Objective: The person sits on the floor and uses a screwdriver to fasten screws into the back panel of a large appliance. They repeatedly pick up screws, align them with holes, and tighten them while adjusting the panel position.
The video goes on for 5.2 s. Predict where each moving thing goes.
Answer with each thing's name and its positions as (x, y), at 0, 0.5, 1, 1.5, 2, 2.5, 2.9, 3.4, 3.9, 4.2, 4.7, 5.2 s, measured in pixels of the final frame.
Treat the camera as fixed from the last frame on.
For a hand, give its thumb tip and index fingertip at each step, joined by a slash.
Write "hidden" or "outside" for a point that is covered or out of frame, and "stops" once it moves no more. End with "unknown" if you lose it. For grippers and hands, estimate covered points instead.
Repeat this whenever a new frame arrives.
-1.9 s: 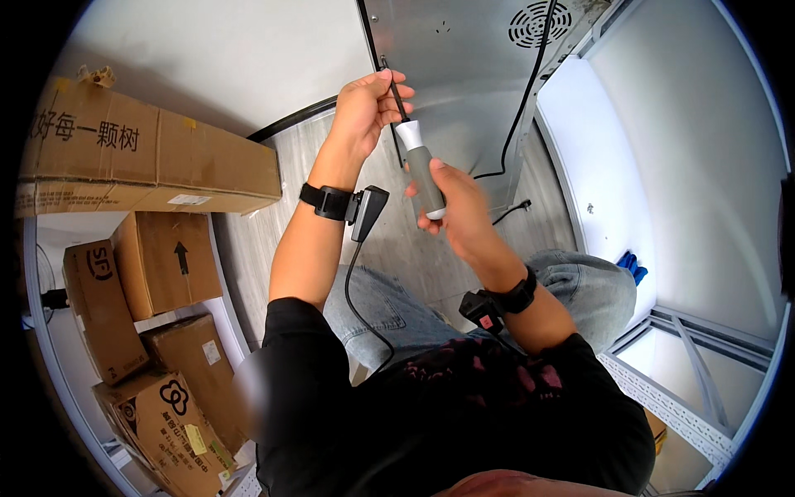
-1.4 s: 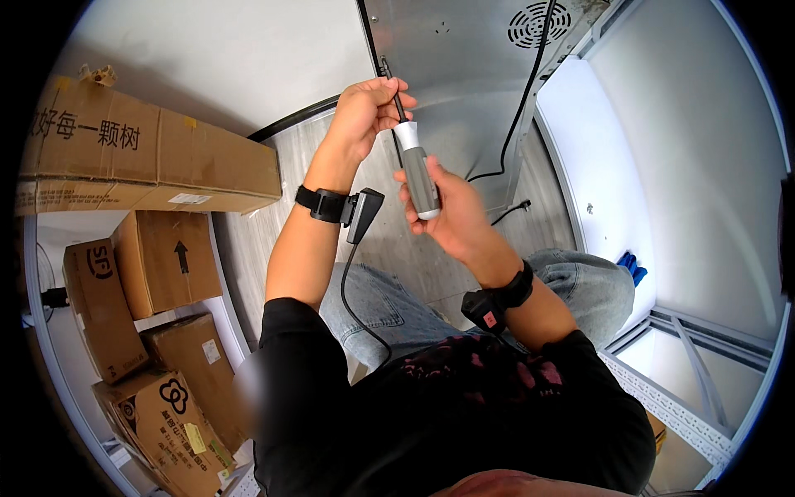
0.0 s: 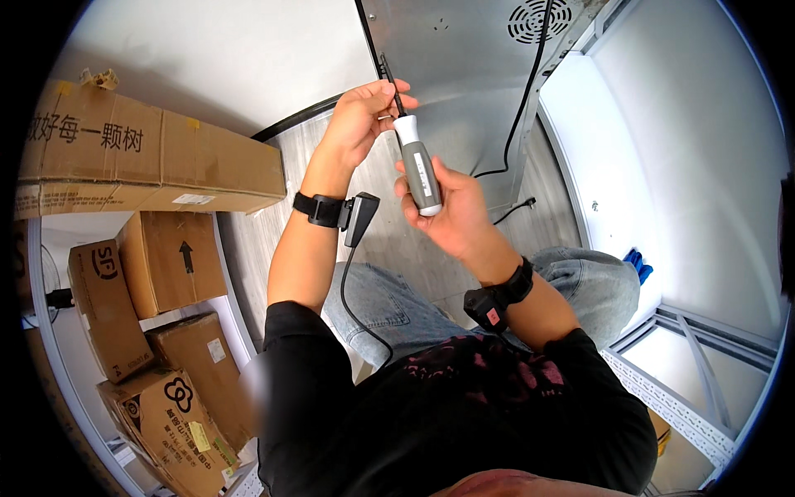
gray and white screwdriver: (412, 149) (414, 151) (418, 150) (419, 149) (424, 145) (434, 139) (427, 144) (427, 144) (426, 142) (422, 143) (434, 133) (499, 153)
left hand: (393, 81)/(407, 89) (395, 84)/(407, 89) (401, 86)/(411, 92) (400, 85)/(410, 93) (388, 74)/(397, 65) (382, 70)/(396, 63) (383, 69)/(394, 64) (382, 67)/(394, 64) (375, 61)/(388, 59) (374, 60)/(384, 59) (373, 60)/(380, 57) (379, 67)/(389, 65)
right hand: (427, 159)/(408, 167) (430, 160)/(414, 170) (432, 154)/(415, 169) (443, 147)/(416, 165) (450, 147)/(421, 164) (462, 146)/(427, 159) (447, 143)/(418, 165) (449, 140)/(425, 161) (445, 141)/(422, 157) (441, 141)/(423, 155) (455, 136)/(441, 154) (522, 162)/(506, 162)

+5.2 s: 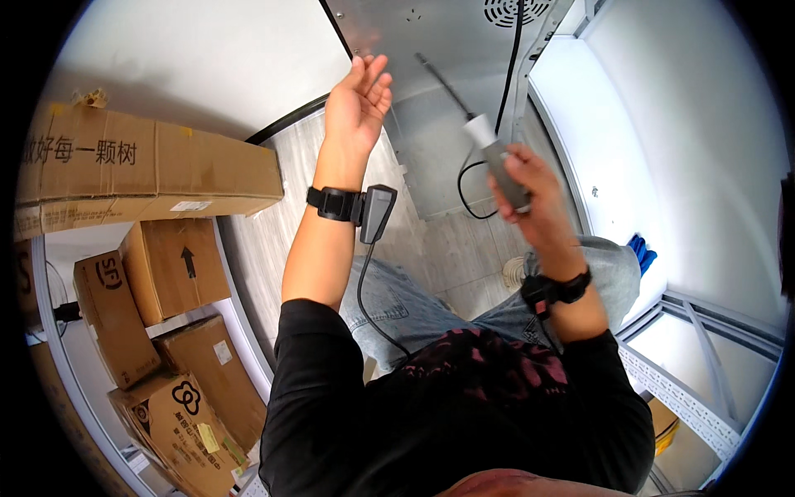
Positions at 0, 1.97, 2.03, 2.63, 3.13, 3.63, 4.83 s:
gray and white screwdriver: (491, 147) (593, 172) (582, 165) (571, 151) (548, 133) (475, 136) (420, 162)
small metal screw: hidden (549, 137) (535, 133) (501, 155) (452, 117) (385, 89) (375, 79)
left hand: (363, 62)/(373, 60) (543, 136)/(551, 139) (530, 133)/(538, 136) (493, 151)/(504, 153) (442, 117)/(457, 117) (379, 88)/(392, 89) (371, 86)/(381, 81)
right hand: (515, 155)/(500, 156) (601, 181)/(597, 174) (591, 175)/(587, 167) (583, 160)/(572, 145) (564, 150)/(557, 130) (489, 157)/(492, 136) (428, 172)/(420, 173)

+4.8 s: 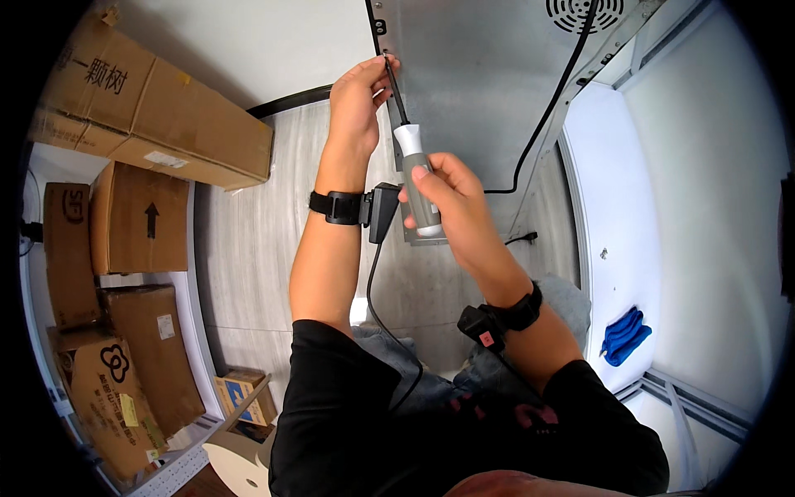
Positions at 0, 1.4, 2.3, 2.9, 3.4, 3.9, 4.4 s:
gray and white screwdriver: (414, 158) (394, 154) (391, 150) (398, 149) (401, 147) (406, 143) (407, 143)
left hand: (378, 60)/(392, 59) (388, 81)/(394, 92) (386, 87)/(400, 98) (393, 87)/(403, 96) stops
right hand: (419, 165)/(411, 169) (393, 176)/(400, 169) (416, 165)/(392, 177) (409, 168)/(390, 180) (406, 166)/(393, 177) (405, 174)/(397, 167) (418, 163)/(395, 171)

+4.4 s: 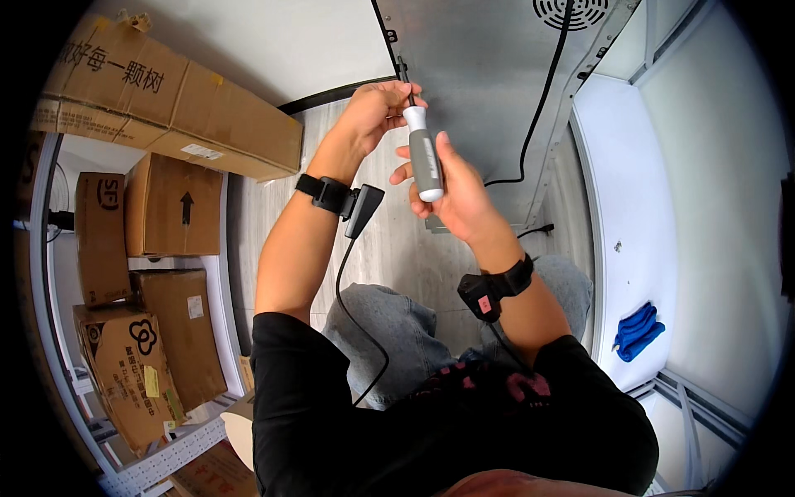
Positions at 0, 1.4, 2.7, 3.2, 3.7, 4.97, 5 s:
gray and white screwdriver: (419, 135) (420, 145) (636, 275) (626, 288) (627, 275) (617, 275) (616, 274)
left hand: (409, 86)/(418, 92) (416, 87)/(416, 86) (603, 239)/(603, 235) (605, 246)/(605, 240) (604, 241)/(604, 236) (599, 218)/(600, 220) (596, 215)/(597, 216)
right hand: (425, 151)/(408, 159) (425, 155)/(410, 163) (629, 279)/(629, 277) (618, 291)/(619, 289) (620, 280)/(623, 276) (614, 285)/(621, 273) (613, 284)/(620, 271)

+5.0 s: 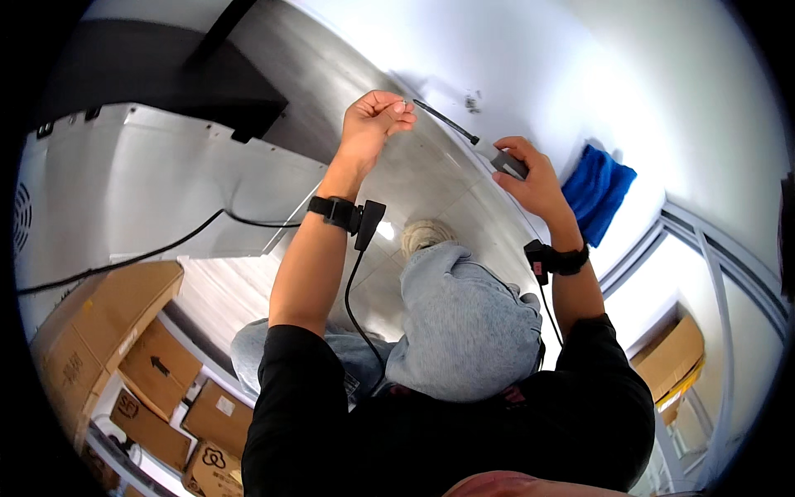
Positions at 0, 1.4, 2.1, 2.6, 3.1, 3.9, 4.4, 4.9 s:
gray and white screwdriver: (494, 155) (272, 126) (225, 162) (220, 170) (216, 172) (231, 159) stops
small metal screw: (409, 102) (170, 127) (181, 86) (170, 79) (167, 81) (137, 106) (146, 99) (143, 103)
left hand: (402, 101)/(406, 100) (161, 129)/(174, 121) (174, 90)/(184, 82) (171, 88)/(184, 74) (168, 88)/(181, 75) (172, 94)/(185, 76) (171, 94)/(188, 80) (171, 92)/(188, 82)
right hand: (497, 175)/(501, 146) (293, 149)/(283, 106) (240, 208)/(243, 153) (231, 211)/(236, 166) (226, 211)/(233, 167) (216, 197)/(236, 163) (231, 172)/(246, 162) (227, 170)/(243, 168)

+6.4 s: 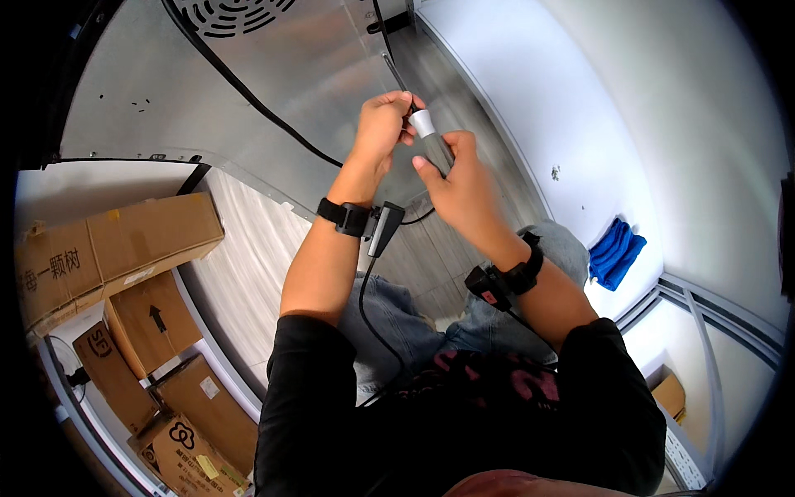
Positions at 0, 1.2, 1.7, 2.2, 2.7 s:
left hand: (405, 94)/(421, 105) (416, 102)/(430, 102) stops
right hand: (424, 154)/(443, 143) (435, 145)/(422, 152) stops

